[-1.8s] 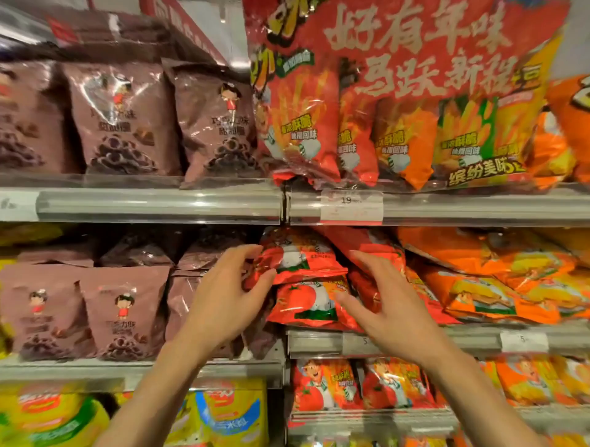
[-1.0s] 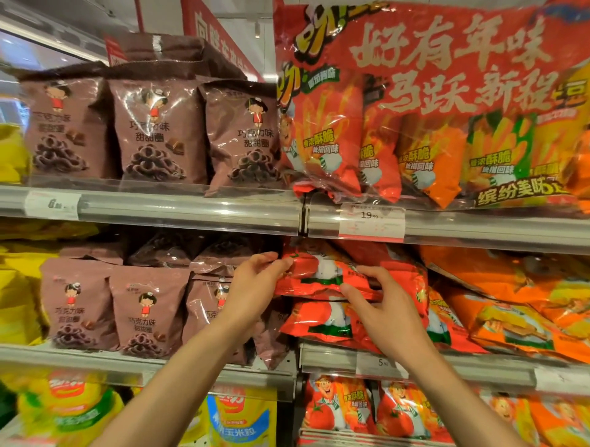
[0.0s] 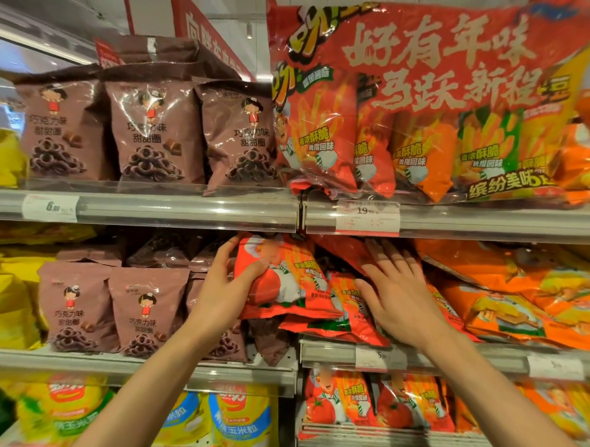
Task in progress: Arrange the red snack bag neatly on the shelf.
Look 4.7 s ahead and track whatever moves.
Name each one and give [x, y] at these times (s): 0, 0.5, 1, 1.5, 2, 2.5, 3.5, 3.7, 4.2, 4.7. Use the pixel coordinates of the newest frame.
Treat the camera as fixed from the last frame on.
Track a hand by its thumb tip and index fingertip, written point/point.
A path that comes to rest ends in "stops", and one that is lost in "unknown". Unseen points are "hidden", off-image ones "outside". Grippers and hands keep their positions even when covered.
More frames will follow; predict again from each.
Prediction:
red tomato snack bag: [283, 277] [263, 281] [252, 288] [252, 288] [253, 288] [262, 290] [326, 282] [327, 281] [322, 282] [319, 285]
red tomato snack bag: [336, 313] [325, 305] [314, 303] [312, 278] [316, 281] [321, 283] hidden hidden hidden hidden
left hand: [263, 256]/[243, 231] [241, 267]/[228, 234] [225, 282]/[216, 245] [223, 284]/[213, 247] [225, 285]/[214, 247] [240, 292]/[225, 248] [323, 292]/[297, 252] [325, 286]/[302, 249] [313, 315]/[291, 272] [278, 356]/[272, 330]
right hand: [361, 279]/[363, 270] [347, 279]/[355, 267] [301, 284]/[340, 266] [302, 273]/[335, 248] [311, 284]/[335, 263] [330, 271]/[338, 265] [345, 307]/[358, 269] [346, 303]/[358, 271] [350, 316]/[360, 296] [398, 390]/[401, 375]

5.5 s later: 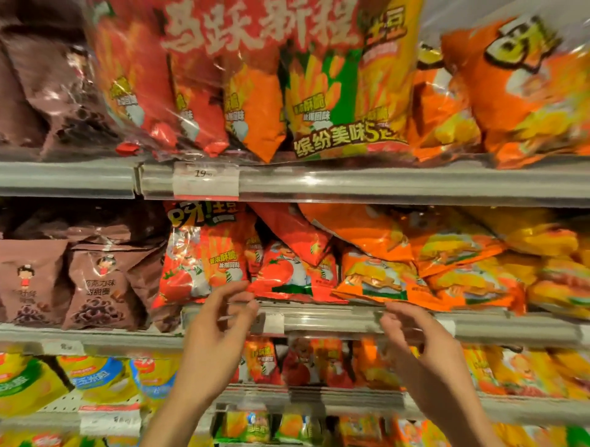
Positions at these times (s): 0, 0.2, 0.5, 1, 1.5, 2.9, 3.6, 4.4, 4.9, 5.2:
red tomato snack bag: [293, 230] [293, 230] [295, 231] [300, 227] [306, 228] [226, 261] [238, 260] [265, 260] stops
orange snack bag: [358, 229] [358, 229] [348, 225] [359, 223] [365, 222] [331, 233] [336, 233] [399, 230] [386, 235] [402, 234]
left hand: [254, 303]/[252, 288] [268, 275]/[261, 255] [293, 244]/[262, 213] [319, 221]/[275, 212] [315, 227]/[288, 213] [201, 258]/[180, 208] [212, 257]/[191, 209] [246, 260]/[223, 214] [245, 258]/[227, 214] [250, 260]/[225, 213]
right hand: [381, 324]/[379, 314] [359, 288]/[357, 275] [354, 249]/[382, 233] [359, 238]/[391, 237] [367, 234]/[399, 232] [336, 245]/[370, 216] [356, 257]/[335, 217] [414, 263]/[407, 227] [350, 257]/[374, 225] [391, 252]/[408, 220]

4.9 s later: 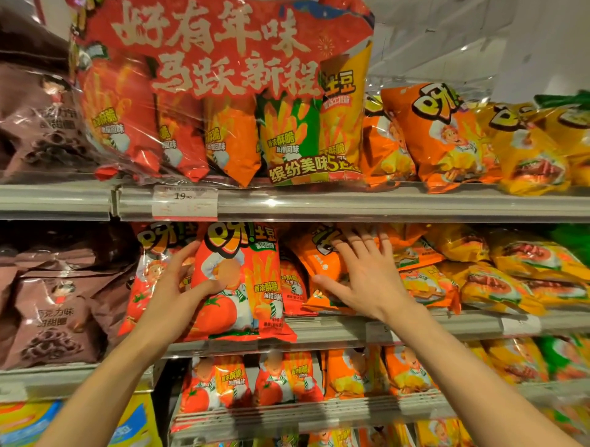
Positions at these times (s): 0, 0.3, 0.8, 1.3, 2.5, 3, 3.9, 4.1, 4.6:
red tomato snack bag: [159, 269] [159, 269] [159, 269] [159, 269] [159, 269] [159, 269] [159, 269] [159, 269] [177, 273]
red tomato snack bag: [240, 281] [239, 281] [241, 282] [198, 284] [175, 289] [180, 287] [251, 279] [252, 274] [253, 273]
red tomato snack bag: [293, 288] [293, 288] [293, 288] [266, 291] [257, 263] [259, 259] hidden hidden hidden
orange snack bag: [346, 251] [359, 250] stops
left hand: [220, 279]/[200, 238] [226, 280]/[200, 237] [223, 286]/[205, 239] [177, 288]/[156, 237] [155, 289]/[140, 235] [156, 288]/[144, 238] [237, 271]/[208, 240] [220, 267]/[208, 240] [179, 285]/[159, 253]
right hand: [317, 272]/[335, 243] [351, 266]/[362, 238] [338, 270]/[353, 244] [272, 265]/[280, 259] [242, 266]/[272, 241] [250, 268]/[268, 233] [253, 253]/[281, 235] [256, 247]/[281, 228] [225, 270]/[274, 236]

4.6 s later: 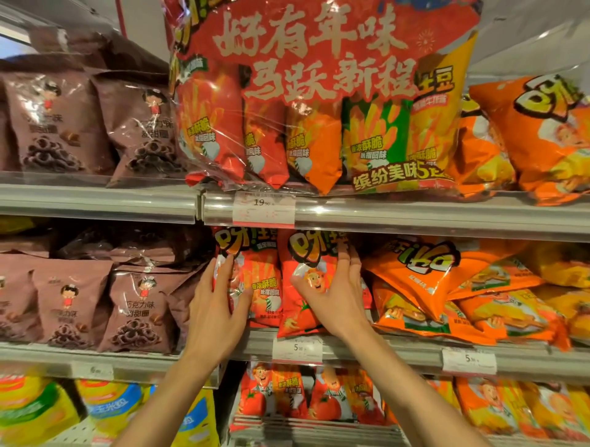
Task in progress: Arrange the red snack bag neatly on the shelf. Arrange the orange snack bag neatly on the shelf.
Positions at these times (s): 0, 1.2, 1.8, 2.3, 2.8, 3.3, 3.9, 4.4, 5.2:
red tomato snack bag: [247, 277] [231, 276] stops
orange snack bag: [431, 265] [431, 265] [431, 265] [446, 270] [442, 282] [451, 298] [411, 329] [347, 325] [336, 327]
orange snack bag: [419, 313] [419, 313] [419, 313] [419, 313] [419, 313] [419, 313] [419, 313] [439, 314] [428, 291]
left hand: [248, 288]/[229, 255] [274, 365]/[274, 350] [403, 351]/[402, 339] [467, 299]/[418, 258] [417, 307]/[419, 270] [417, 292]/[348, 265] [431, 315]/[362, 288] [366, 304]/[313, 268] [343, 303]/[293, 265]
right hand: [293, 277]/[341, 243] [408, 402]/[403, 387] [527, 377]/[519, 367] [505, 262]/[517, 248] [542, 247]/[511, 258] [518, 311]/[538, 279] [518, 352]/[495, 346] [408, 273]/[413, 266] [412, 257]/[421, 257]

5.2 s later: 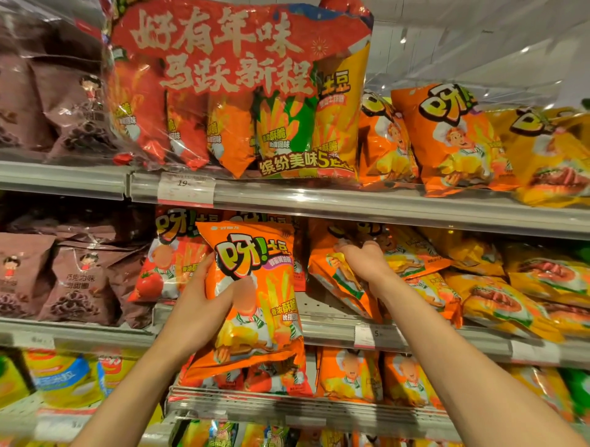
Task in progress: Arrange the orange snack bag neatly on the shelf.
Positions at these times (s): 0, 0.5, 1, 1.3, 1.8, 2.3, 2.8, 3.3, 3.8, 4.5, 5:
orange snack bag: [251, 300] [243, 297] [249, 299] [252, 299] [288, 300] [336, 265] [332, 267] stops
orange snack bag: [341, 272] [320, 256] [332, 256] [331, 255] [342, 253] hidden hidden hidden hidden hidden hidden
orange snack bag: [407, 251] [407, 251] [407, 251] [407, 251] [407, 251] [407, 251] [407, 251] [407, 251] [407, 251] [426, 254] [415, 252]
yellow steak snack bag: [466, 251] [466, 251] [466, 251] [466, 251] [466, 251] [466, 251] [466, 251] [466, 251] [466, 251] [473, 261] [475, 253]
left hand: [247, 275]/[214, 242] [239, 274]/[206, 241] [246, 277]/[212, 242] [251, 279]/[219, 244] [291, 280]/[265, 251] [338, 257]/[305, 231] [320, 287]/[307, 248] [296, 329]/[298, 319] [363, 342]/[358, 335] [430, 279]/[404, 252] [431, 266]/[392, 240]
right hand: [338, 244]/[352, 246] [317, 240]/[332, 228] [316, 249]/[336, 228] [312, 264]/[324, 235] [343, 256]/[345, 246] [353, 260]/[377, 243] [344, 274]/[361, 252] [379, 348]/[378, 345] [473, 365]/[464, 360] [456, 290]/[457, 256] [459, 269]/[469, 267]

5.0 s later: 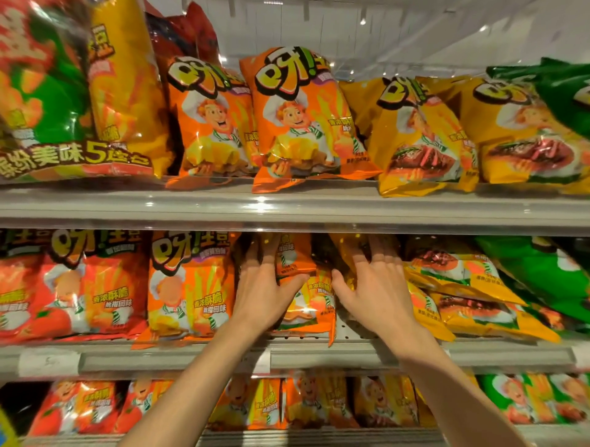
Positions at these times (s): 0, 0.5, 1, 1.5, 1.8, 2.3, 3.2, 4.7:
orange snack bag: [288, 256] [298, 252] [297, 270] [292, 279] [300, 280] [298, 278] [306, 279] [189, 300]
orange snack bag: [304, 304] [304, 304] [304, 304] [304, 304] [304, 304] [304, 304] [304, 304] [286, 299]
left hand: [306, 271]/[272, 242] [303, 262]/[281, 245] [277, 268]/[267, 245] [280, 251]/[250, 239] [281, 253]/[259, 243] [219, 279]/[214, 255] [236, 250]/[238, 257] [164, 284]/[148, 264]
right hand: [338, 273]/[357, 267] [340, 260]/[349, 256] [306, 263]/[326, 258] [324, 265]/[329, 270] [325, 256]/[342, 252] [324, 249]/[340, 251] [347, 254]/[347, 260] [257, 277]/[300, 259]

